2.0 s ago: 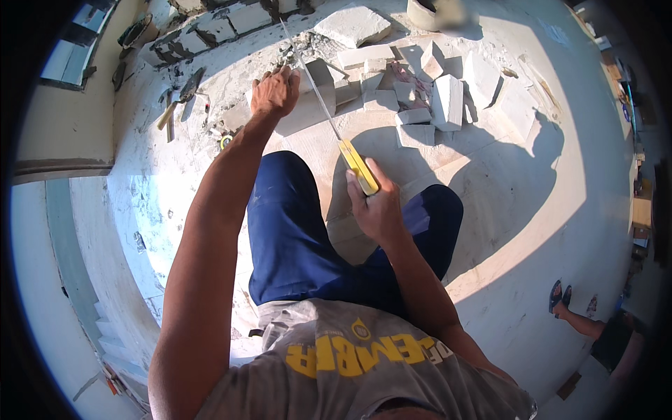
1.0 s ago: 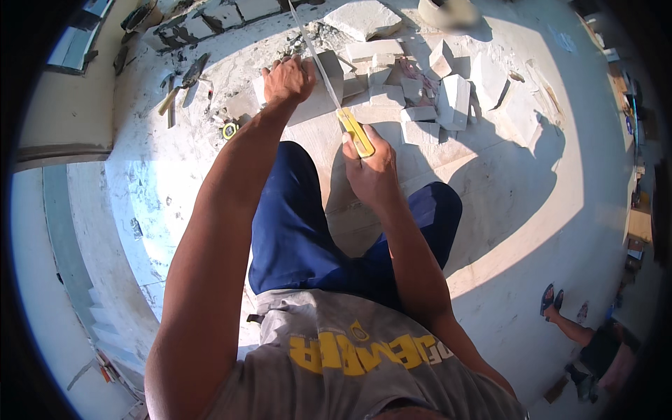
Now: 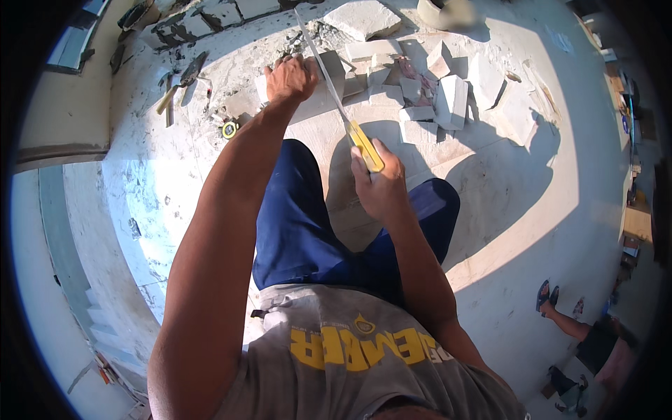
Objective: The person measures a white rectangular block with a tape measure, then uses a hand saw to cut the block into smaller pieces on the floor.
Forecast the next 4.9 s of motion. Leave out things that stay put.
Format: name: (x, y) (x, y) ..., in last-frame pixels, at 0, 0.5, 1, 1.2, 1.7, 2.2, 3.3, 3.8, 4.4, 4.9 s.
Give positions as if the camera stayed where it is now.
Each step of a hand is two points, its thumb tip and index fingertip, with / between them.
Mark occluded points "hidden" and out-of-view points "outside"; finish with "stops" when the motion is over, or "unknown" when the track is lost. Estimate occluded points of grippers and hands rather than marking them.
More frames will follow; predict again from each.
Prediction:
hand saw with yellow handle: (336, 99) (337, 110) (344, 123) (346, 116) (344, 109) (357, 147) (347, 127) (345, 118) (338, 83) (334, 82)
right hand: (362, 159)/(372, 145) (358, 181)/(366, 167) (362, 193)/(370, 178) (366, 176)/(373, 165) (362, 163)/(369, 157) (375, 220)/(381, 199) (366, 187)/(373, 176) (362, 177)/(367, 165) (351, 141)/(359, 141) (347, 141)/(356, 138)

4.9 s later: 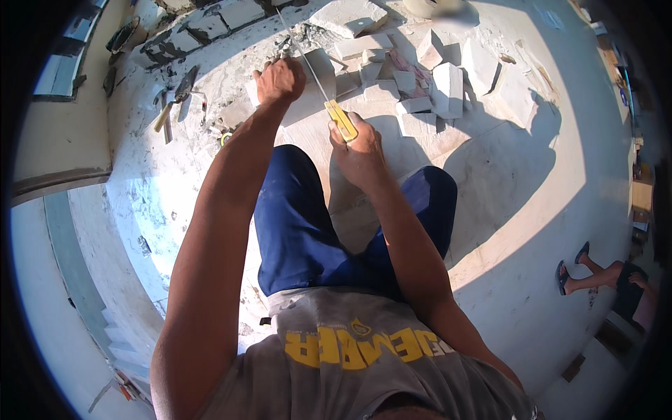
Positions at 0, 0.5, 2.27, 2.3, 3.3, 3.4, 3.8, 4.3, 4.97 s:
hand saw with yellow handle: (318, 84) (316, 94) (316, 72) (314, 73) (309, 89) (323, 119) (317, 113) (326, 128) (329, 98)
left hand: (293, 65)/(287, 69) (292, 65)/(285, 67) (295, 55)/(289, 60) (290, 54)/(283, 59) (287, 54)/(274, 52) (286, 54)/(273, 53) (288, 52)/(276, 55) (290, 65)/(280, 61) (299, 65)/(288, 61)
right hand: (339, 141)/(347, 137) (339, 149)/(346, 135) (332, 123)/(340, 116) (330, 127)/(337, 120) (330, 141)/(338, 132) (342, 176)/(347, 163) (337, 164)/(346, 156) (343, 180)/(350, 173) (340, 140)/(351, 136)

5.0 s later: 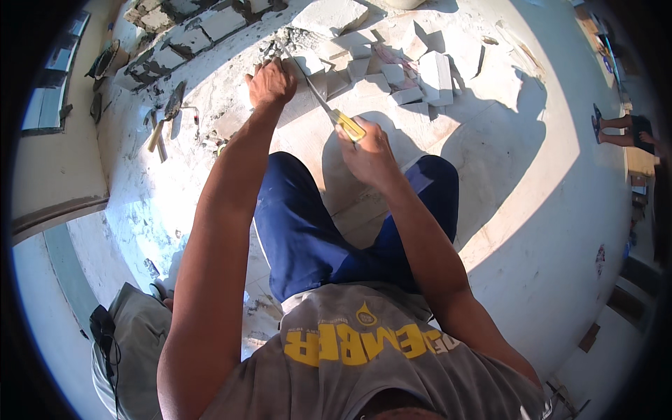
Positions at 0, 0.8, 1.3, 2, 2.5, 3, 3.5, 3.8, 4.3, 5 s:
hand saw with yellow handle: (319, 98) (331, 144) (326, 139) (313, 93) (311, 99) (311, 112) (315, 120) (318, 93) (313, 91) (330, 146)
left hand: (283, 69)/(272, 67) (289, 62)/(264, 70) (285, 62)/(263, 68) (294, 66)/(273, 71) (289, 65)/(268, 69) (286, 64)/(265, 68) (287, 63)/(267, 68) (295, 62)/(274, 65) (297, 59)/(273, 64) (279, 61)/(257, 70)
right hand: (336, 138)/(346, 132) (354, 193)/(358, 179) (353, 186)/(357, 175) (325, 123)/(334, 116) (324, 134)/(332, 132) (328, 149)/(337, 146) (336, 159)/(344, 155) (329, 124)/(338, 122) (327, 120)/(336, 113) (348, 187)/(352, 178)

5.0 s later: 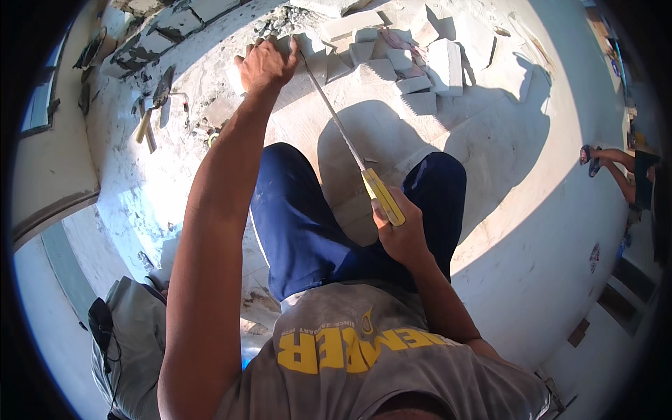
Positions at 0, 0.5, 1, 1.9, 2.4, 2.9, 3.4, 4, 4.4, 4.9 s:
hand saw with yellow handle: (348, 141) (345, 136) (341, 130) (345, 134) (339, 119) (335, 102) (330, 89) (329, 86) (331, 76) (324, 83)
left hand: (294, 40)/(268, 49) (297, 42)/(272, 47) (301, 41)/(275, 45) (299, 41)/(274, 45) (296, 31)/(266, 39) (295, 27)/(273, 32) (301, 23)/(278, 30) (298, 26)/(275, 32) (303, 19)/(281, 25) (305, 26)/(281, 31)
right hand: (364, 187)/(369, 176) (366, 187)/(371, 182) (363, 170)/(369, 165) (366, 180)/(370, 170) (361, 167)/(366, 159) (353, 146)/(360, 145) (349, 126)/(359, 126) (340, 124)/(347, 120) (341, 112)/(349, 112) (341, 114)/(349, 118)

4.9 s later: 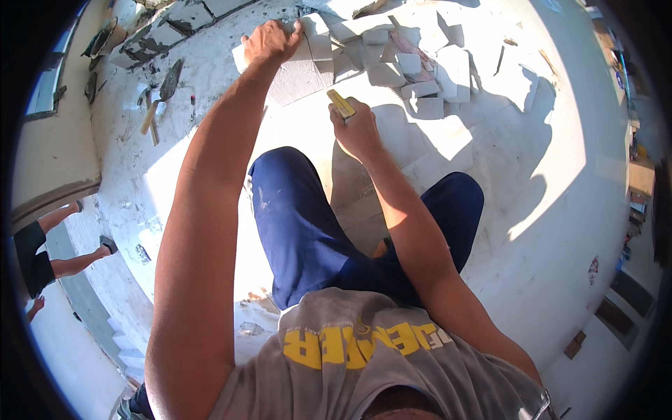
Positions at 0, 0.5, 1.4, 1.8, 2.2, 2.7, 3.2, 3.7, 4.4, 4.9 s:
hand saw with yellow handle: (323, 85) (325, 89) (321, 85) (335, 123) (326, 116) (334, 129) (340, 129) (337, 127) (327, 90) (328, 105)
left hand: (306, 28)/(282, 33) (292, 23)/(267, 27) (312, 30)/(284, 14) (300, 34)/(283, 8) (299, 35)/(280, 9) (294, 30)/(273, 7) (294, 30)/(276, 6) (299, 30)/(285, 4) (309, 31)/(294, 6) (299, 31)/(285, 6)
right hand: (340, 117)/(348, 121) (335, 125)/(343, 125) (330, 112)/(339, 114) (353, 165)/(357, 150) (349, 162)/(353, 153) (354, 171)/(358, 160) (363, 176)/(363, 158) (358, 169)/(362, 160) (345, 128)/(350, 128) (348, 145)/(353, 143)

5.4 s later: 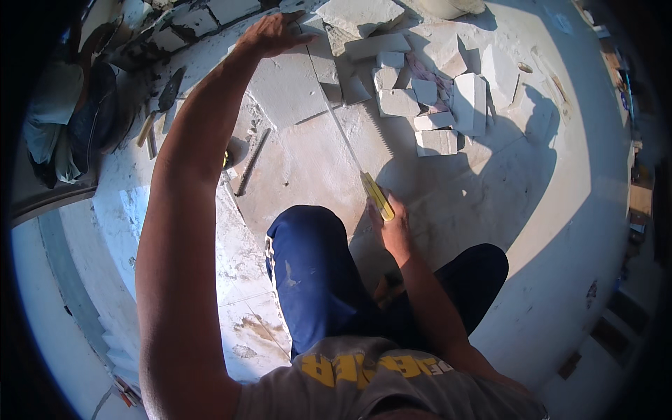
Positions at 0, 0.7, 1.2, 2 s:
hand saw with yellow handle: (351, 151) (351, 116) (358, 120) (359, 133)
right hand: (376, 201)/(380, 194) (368, 159)/(371, 155) (371, 159)/(375, 155) (377, 180)/(382, 169)

